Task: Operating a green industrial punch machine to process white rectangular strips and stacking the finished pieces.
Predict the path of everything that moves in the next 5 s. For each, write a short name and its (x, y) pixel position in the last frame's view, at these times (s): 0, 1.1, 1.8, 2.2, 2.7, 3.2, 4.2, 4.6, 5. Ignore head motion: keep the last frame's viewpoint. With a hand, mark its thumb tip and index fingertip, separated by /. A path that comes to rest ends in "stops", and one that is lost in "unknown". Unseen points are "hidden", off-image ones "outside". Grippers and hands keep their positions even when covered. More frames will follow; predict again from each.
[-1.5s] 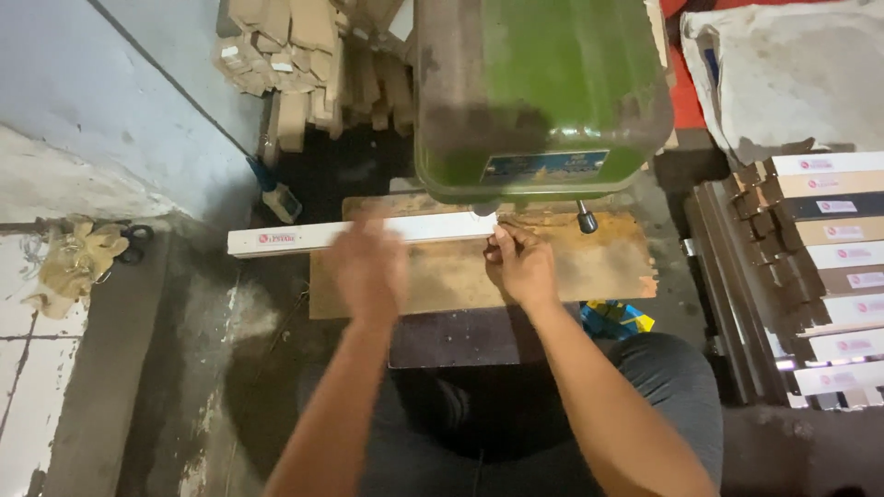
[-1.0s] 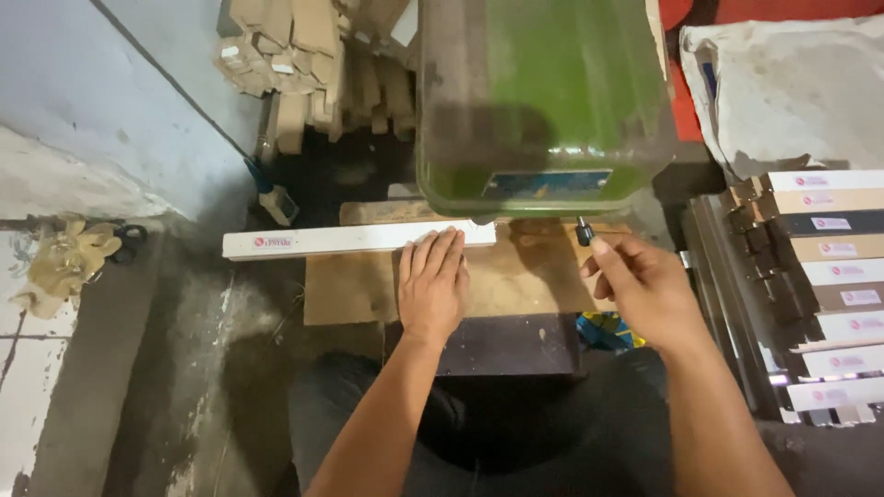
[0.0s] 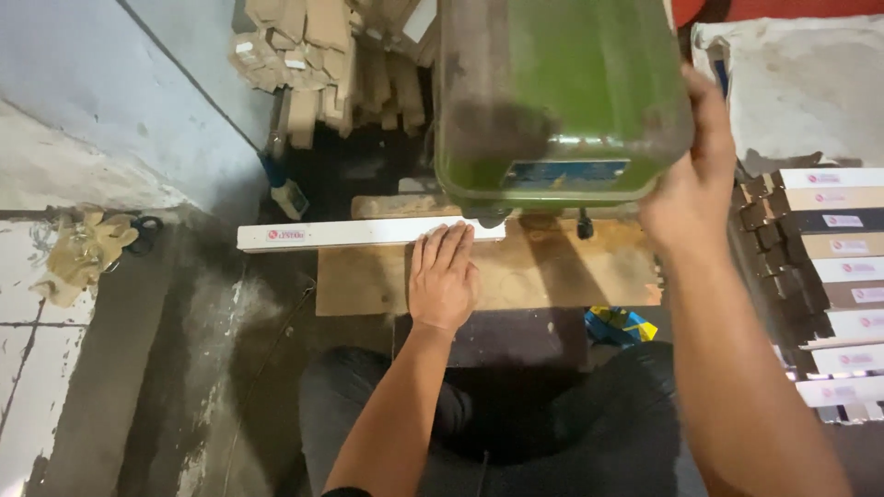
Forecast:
bunch of white-faced wooden strips: (372, 233) (372, 232) (371, 232) (371, 233) (393, 244) (557, 243) (568, 228) stops
machine feed lever with black knobs: (584, 225) (658, 189) (617, 216) (601, 226) (601, 226) (601, 226) (601, 226) (594, 222) (631, 216)
left hand: (465, 262)/(471, 229) (469, 260)/(475, 227) (470, 259)/(475, 228) (403, 245)/(406, 233) (278, 250)/(255, 259) (449, 265)/(423, 240) (456, 244)/(454, 219) stops
right hand: (647, 114)/(662, 70) (659, 193)/(652, 175) (606, 124)/(596, 136) (561, 235)/(551, 232) (534, 245)/(527, 243) (694, 237)/(685, 237) (643, 224)/(626, 225) (587, 224)/(586, 237) (598, 216)/(590, 227)

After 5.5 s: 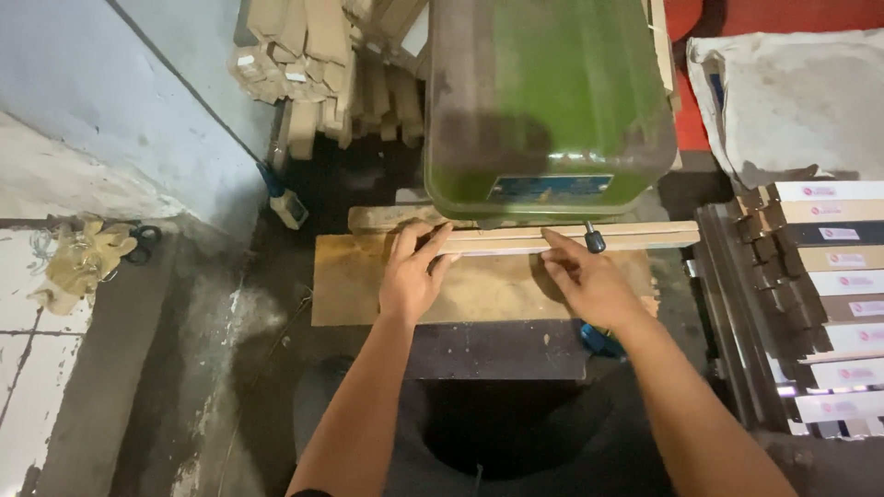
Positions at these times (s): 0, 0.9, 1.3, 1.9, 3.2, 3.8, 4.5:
bunch of white-faced wooden strips: (564, 239) (564, 236) (565, 237) (558, 236) (402, 248) stops
machine feed lever with black knobs: (594, 239) (583, 235) (616, 233) (590, 238) (590, 238) (593, 241) (604, 223)
left hand: (447, 256)/(449, 229) (442, 248)/(445, 227) (444, 249)/(445, 226) (445, 251)/(444, 229) (470, 259)/(461, 231) (466, 256)/(461, 233) (464, 255)/(465, 232)
right hand: (550, 268)/(544, 235) (583, 230)/(589, 272) (576, 213)/(565, 200) (669, 249)/(660, 224) (505, 260)/(529, 231) (607, 238)/(594, 259) (577, 216)/(579, 231)

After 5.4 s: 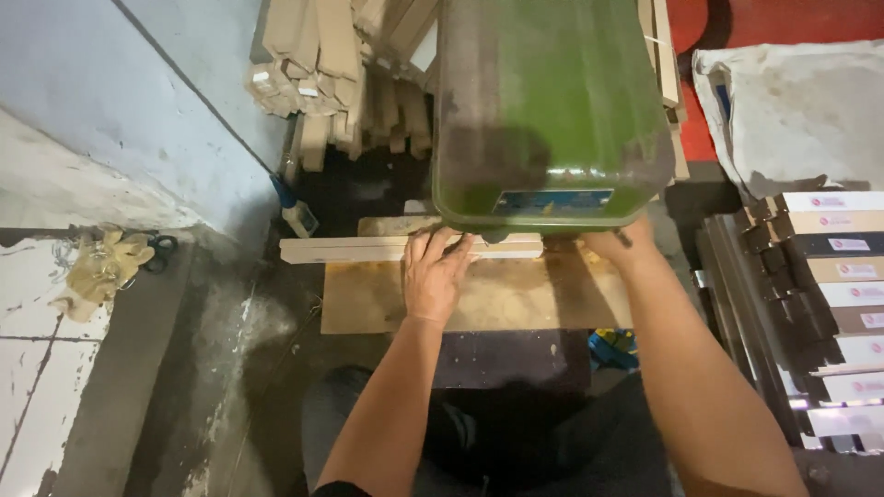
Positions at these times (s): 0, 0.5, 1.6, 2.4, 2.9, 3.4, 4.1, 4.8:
bunch of white-faced wooden strips: (410, 248) (411, 250) (492, 349) hidden hidden hidden hidden hidden
machine feed lever with black knobs: (622, 239) (601, 251) hidden hidden hidden hidden hidden hidden
left hand: (469, 258)/(470, 240) (472, 261)/(474, 239) (493, 361)/(507, 333) unknown
right hand: (579, 218)/(581, 224) (614, 251)/(582, 261) (599, 413)/(616, 391) outside unknown

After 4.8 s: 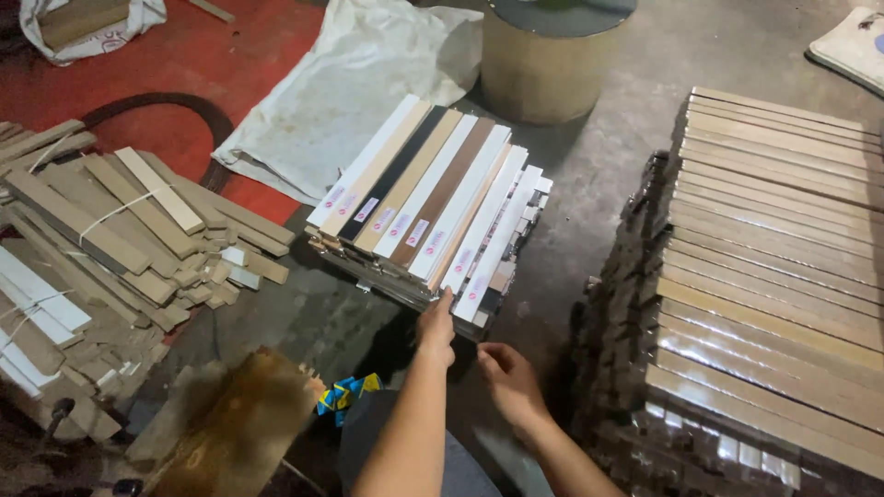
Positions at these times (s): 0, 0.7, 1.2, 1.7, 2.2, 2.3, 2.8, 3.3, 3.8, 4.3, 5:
bunch of white-faced wooden strips: (485, 221) (476, 225) (451, 304) (228, 476) outside outside outside outside outside outside outside
machine feed lever with black knobs: hidden hidden hidden hidden (193, 426) (193, 426) (193, 426) (193, 426) (193, 426) (193, 426) (136, 473)
left hand: (447, 287)/(454, 298) (443, 283)/(441, 293) (357, 381)/(364, 381) outside outside outside outside outside outside outside outside
right hand: (482, 349)/(474, 349) (486, 309)/(478, 311) (472, 269)/(472, 275) (322, 360)/(343, 333) (241, 406)/(257, 396) (235, 399)/(250, 392) (246, 376)/(248, 377) (245, 381)/(248, 379) (236, 390)/(244, 382) (243, 386)/(246, 379) (135, 476)/(159, 480)

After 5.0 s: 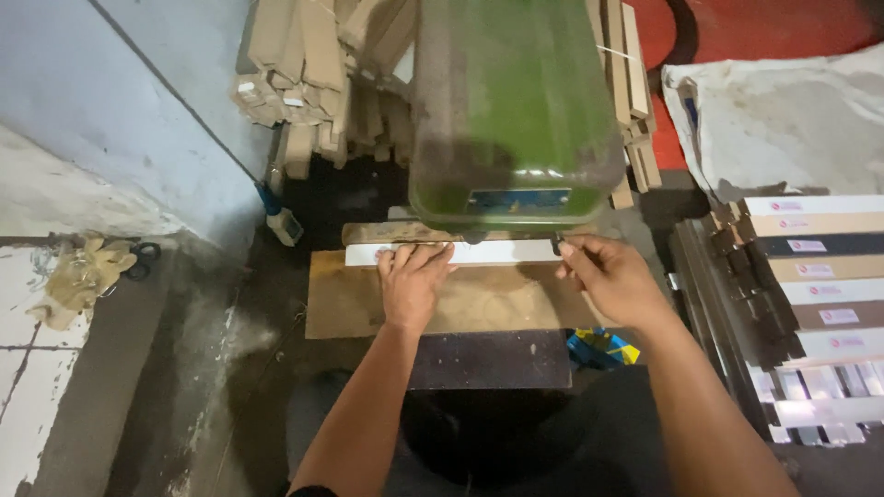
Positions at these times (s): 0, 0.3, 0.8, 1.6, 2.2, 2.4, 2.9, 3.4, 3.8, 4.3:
bunch of white-faced wooden strips: (463, 253) (468, 252) (472, 252) (475, 253) (474, 254) (475, 253) (474, 253) (473, 255) (478, 255) (532, 257)
machine feed lever with black knobs: (559, 244) (576, 246) (573, 251) (600, 228) (608, 190) (566, 252) (587, 232) (574, 246) stops
left hand: (454, 269)/(452, 250) (454, 267)/(452, 248) (438, 266)/(452, 248) (452, 267)/(453, 251) (451, 268)/(454, 252) (443, 268)/(454, 249) (456, 266)/(453, 251) (413, 260)/(404, 249) (356, 255)/(355, 259) (406, 262)/(408, 260)
right hand: (568, 248)/(558, 262) (539, 163)/(529, 184) (602, 98)/(596, 91) (600, 250)/(596, 233) (629, 162)/(632, 151) (625, 114)/(621, 112) (581, 223)/(584, 215) (604, 253)/(606, 252) (609, 262)/(605, 264) (656, 262)/(653, 267)

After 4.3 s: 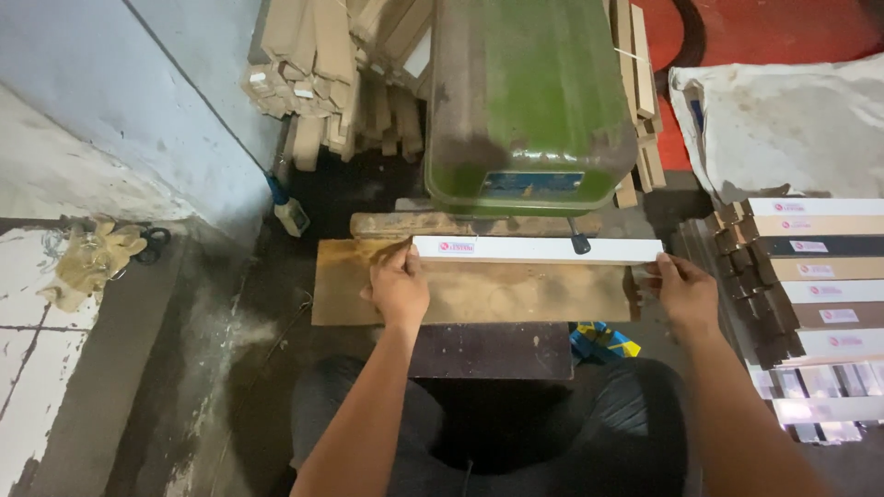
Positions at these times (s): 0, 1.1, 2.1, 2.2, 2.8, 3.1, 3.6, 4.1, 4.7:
machine feed lever with black knobs: (579, 242) (579, 242) (596, 238) (584, 244) (604, 219) (603, 217) (559, 227) (573, 236) (577, 241)
left hand: (413, 252)/(414, 252) (412, 245)/(404, 234) (459, 272)/(460, 243) (460, 275)/(460, 243) (463, 274)/(466, 245) (463, 273)/(467, 246) (460, 273)/(469, 246) (457, 273)/(469, 249) (431, 265)/(427, 238)
right hand: (659, 258)/(656, 263) (655, 232)/(670, 228) (617, 88)/(606, 92) (611, 86)/(600, 90) (607, 243)/(603, 218) (608, 235)/(601, 217) (635, 154)/(639, 146) (587, 185)/(578, 171) (669, 254)/(678, 251)

